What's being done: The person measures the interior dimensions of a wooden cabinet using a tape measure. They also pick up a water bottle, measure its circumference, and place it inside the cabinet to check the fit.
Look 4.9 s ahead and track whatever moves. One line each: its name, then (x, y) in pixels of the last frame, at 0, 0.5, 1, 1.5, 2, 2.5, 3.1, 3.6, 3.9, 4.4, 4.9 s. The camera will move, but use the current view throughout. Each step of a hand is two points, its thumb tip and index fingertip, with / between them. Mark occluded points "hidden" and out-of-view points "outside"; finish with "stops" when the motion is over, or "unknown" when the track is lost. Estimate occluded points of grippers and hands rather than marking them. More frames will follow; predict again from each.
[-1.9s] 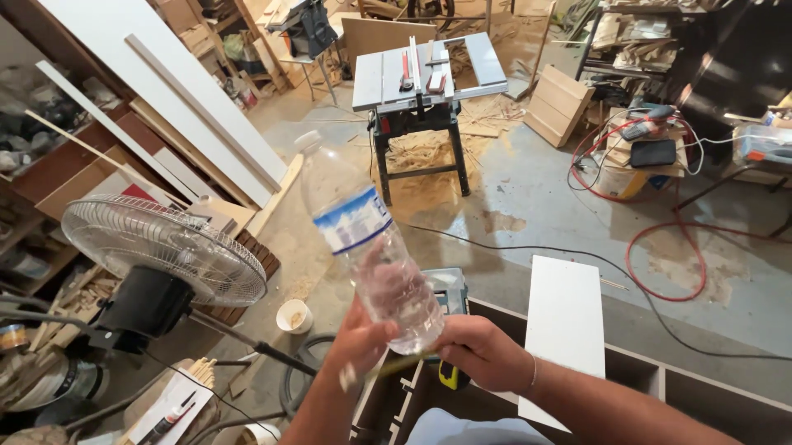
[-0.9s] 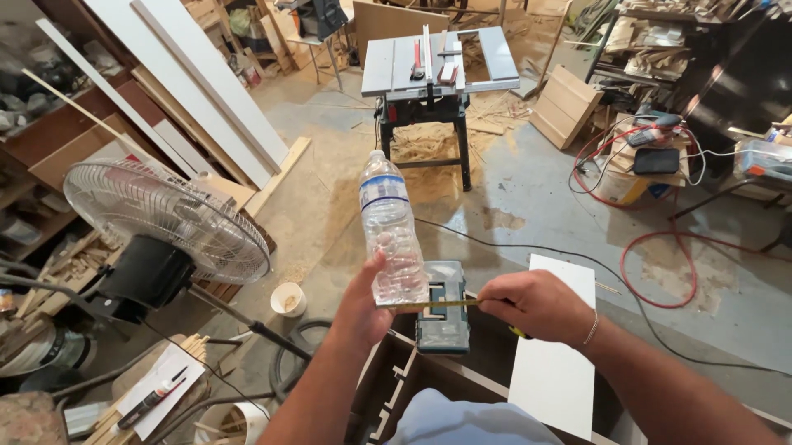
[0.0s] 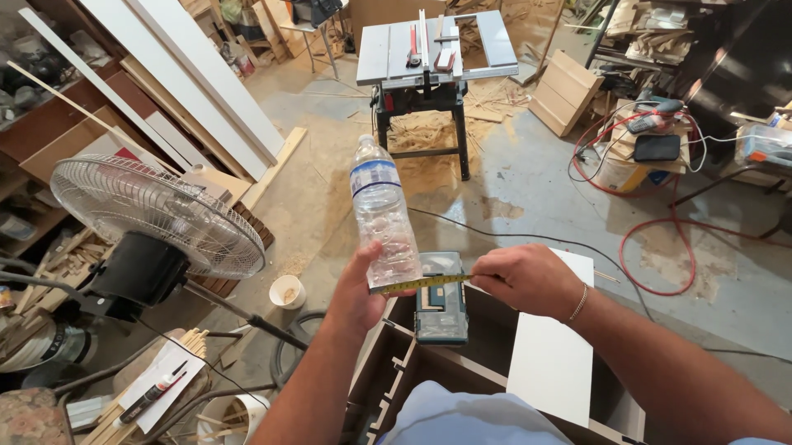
clear plastic water bottle: (384, 218) (383, 213) (386, 217) (386, 220) (384, 223) (380, 220) (355, 203) (353, 195) (353, 192) (349, 191) (339, 194)
yellow and black tape measure: (476, 277) (461, 272) (431, 275) (428, 275) (426, 278) (419, 277) (382, 262) (376, 250) (378, 246) (372, 247) (366, 252)
left hand: (374, 240)/(396, 236) (376, 238)/(393, 232) (377, 235)/(397, 233) (375, 235)/(397, 236) (373, 237)/(396, 237) (368, 237)/(391, 237) (342, 218)/(368, 221) (336, 205)/(362, 211) (338, 202)/(363, 209) (336, 202)/(361, 209) (326, 207)/(353, 212)
right hand: (473, 275)/(486, 279) (463, 274)/(470, 273) (440, 275)/(446, 276) (436, 276)/(440, 275) (435, 278)/(440, 278) (426, 279)/(431, 276) (387, 263)/(398, 264) (379, 250)/(391, 251) (381, 246)/(393, 248) (377, 247)/(388, 249) (369, 253)/(378, 254)

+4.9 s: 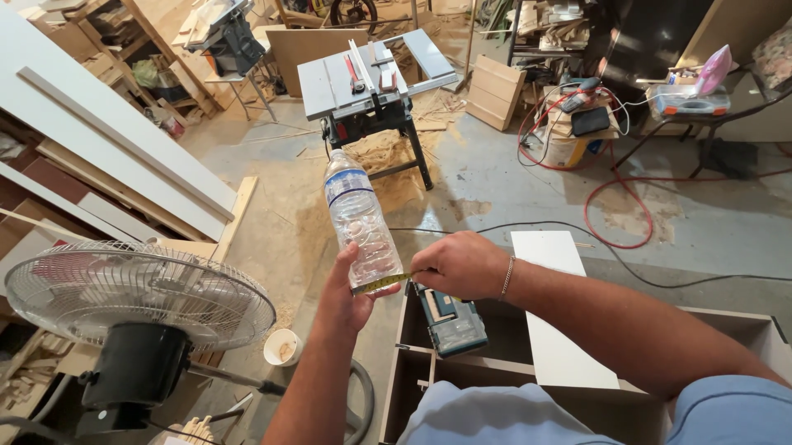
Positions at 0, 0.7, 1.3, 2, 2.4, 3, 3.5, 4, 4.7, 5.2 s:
clear plastic water bottle: (359, 224) (362, 229) (359, 229) (375, 219) (377, 220) (375, 225) (366, 229) (349, 228) (386, 244) (382, 249)
yellow and black tape measure: (407, 276) (410, 280) (493, 292) (493, 305) (496, 304) (490, 303) (497, 308) (507, 320) (424, 290) (429, 285)
left hand: (352, 240)/(375, 239) (354, 245)/(377, 244) (358, 261)/(377, 246) (386, 278)/(384, 239) (388, 279)/(380, 233) (386, 285)/(371, 232) (377, 282)/(365, 233) (354, 266)/(358, 237) (371, 258)/(399, 254) (369, 262)/(394, 259)
right hand: (412, 275)/(419, 274) (413, 279)/(425, 278) (452, 273)/(447, 279) (458, 284)/(453, 284) (462, 279)/(458, 283) (454, 274)/(457, 284) (457, 281)/(466, 292) (468, 299)/(472, 308) (432, 290)/(437, 289) (437, 285)/(443, 282)

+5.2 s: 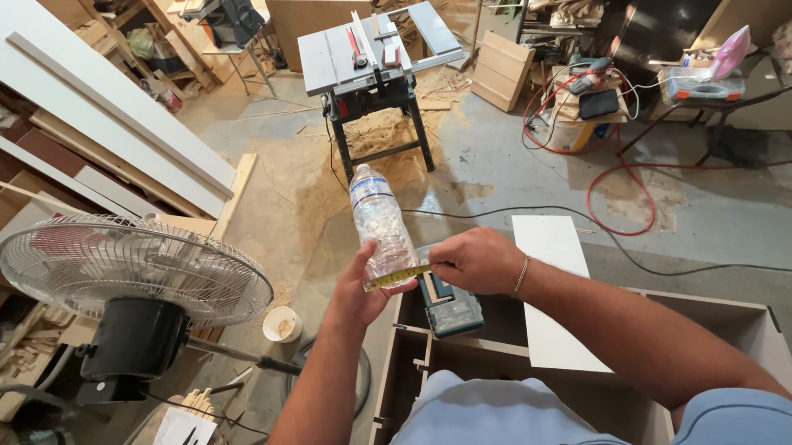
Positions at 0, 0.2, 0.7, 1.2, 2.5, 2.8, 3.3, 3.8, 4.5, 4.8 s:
clear plastic water bottle: (381, 230) (381, 228) (377, 227) (376, 230) (381, 229) (381, 228) (379, 227) (375, 224) (354, 300) (394, 390)
yellow and black tape measure: (428, 267) (426, 269) (424, 272) (425, 273) (432, 274) (432, 275) (430, 276) (429, 278) (534, 373) (545, 389)
left hand: (368, 243)/(394, 240) (369, 243)/(394, 241) (366, 243)/(392, 240) (364, 245)/(391, 242) (370, 244)/(397, 241) (370, 245)/(397, 242) (369, 247)/(396, 243) (373, 253)/(386, 237) (376, 384)/(365, 329) (390, 442)/(404, 387)
right hand: (436, 267)/(443, 265) (435, 269)/(443, 266) (431, 272)/(442, 269) (432, 271)/(444, 270) (439, 272)/(450, 271) (438, 274)/(451, 272) (437, 274)/(450, 273) (437, 278)/(447, 277) (509, 340)/(513, 358) (521, 358)/(523, 375)

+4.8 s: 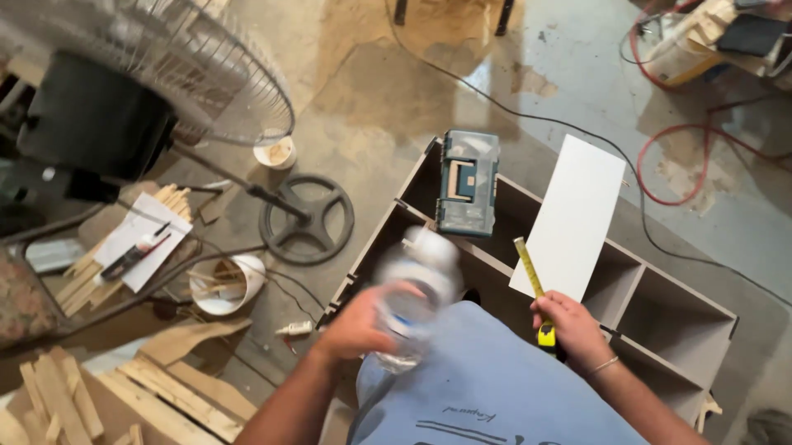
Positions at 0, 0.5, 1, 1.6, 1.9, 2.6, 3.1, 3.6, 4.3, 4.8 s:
clear plastic water bottle: (412, 297) (604, 392) (671, 411) (645, 382) (449, 330) (316, 251) (344, 255) (364, 254) (355, 287) (340, 318)
yellow and black tape measure: (548, 336) (511, 303) (609, 347) (601, 360) (597, 395) (536, 412) (534, 419) (531, 428) (529, 426) (531, 418)
left hand: (394, 348)/(422, 295) (566, 429)/(566, 343) outside (645, 444)/(615, 400) (437, 354)/(420, 337) (305, 266)/(292, 261) (332, 263)/(319, 261) (355, 263)/(351, 254) (345, 299)/(344, 287) (332, 326)/(329, 316)
right hand: (538, 300)/(531, 315) (504, 303)/(513, 308) (564, 324)/(570, 333) (574, 331)/(574, 340) (577, 364)/(579, 376) (539, 415)/(542, 433) (541, 439)/outside (535, 438)/outside (533, 434)/outside (535, 426)/(548, 439)

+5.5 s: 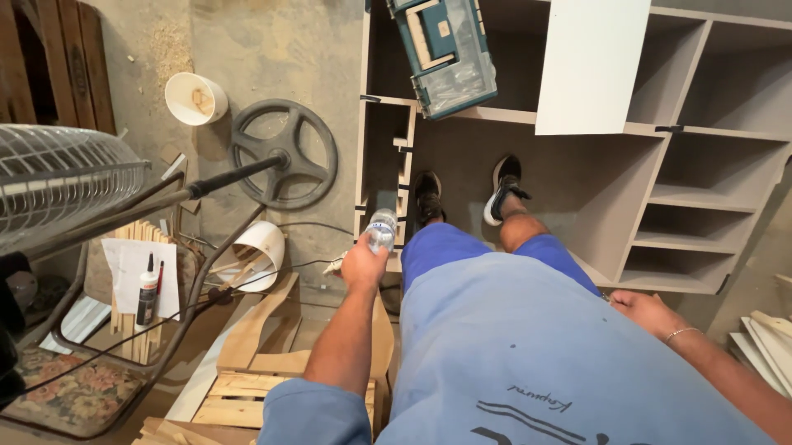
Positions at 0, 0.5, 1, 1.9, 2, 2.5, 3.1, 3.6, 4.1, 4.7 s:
clear plastic water bottle: (380, 230) (386, 205) (385, 204) (375, 206) stops
left hand: (380, 249)/(370, 236) (386, 223)/(376, 212) (386, 222)/(375, 211) (374, 224)/(363, 210) stops
right hand: (611, 303)/(626, 317) (614, 308)/(624, 318) (610, 306)/(621, 319) (613, 308)/(625, 317) (614, 309)/(626, 315) (608, 305)/(625, 316) (611, 309)/(629, 312) (607, 314)/(603, 298) (600, 317)/(598, 299) (599, 314)/(595, 302)

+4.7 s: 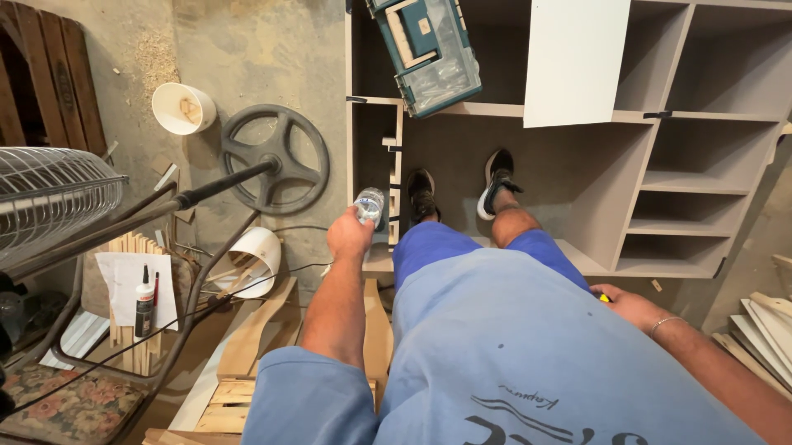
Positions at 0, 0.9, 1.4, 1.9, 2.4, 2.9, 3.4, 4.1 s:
clear plastic water bottle: (368, 206) (368, 204) (366, 202) (368, 188) (369, 182) (369, 173) (359, 150) (380, 269)
yellow and black tape measure: (603, 297) (602, 296) (599, 296) (598, 297) (600, 297) (601, 294) (607, 292) (607, 268)
left hand: (366, 222)/(356, 209) (367, 220)/(355, 208) (365, 217)/(353, 204) (367, 201)/(354, 190) (368, 195)/(355, 183) (350, 182)/(347, 180) (352, 160)/(341, 156) (382, 282)/(370, 271)
right hand: (592, 304)/(589, 292) (589, 304)/(588, 293) (589, 304)/(587, 292) (588, 304)/(586, 292) (590, 303)/(588, 291) (587, 299)/(587, 289) (590, 303)/(587, 285) (588, 273)/(590, 264)

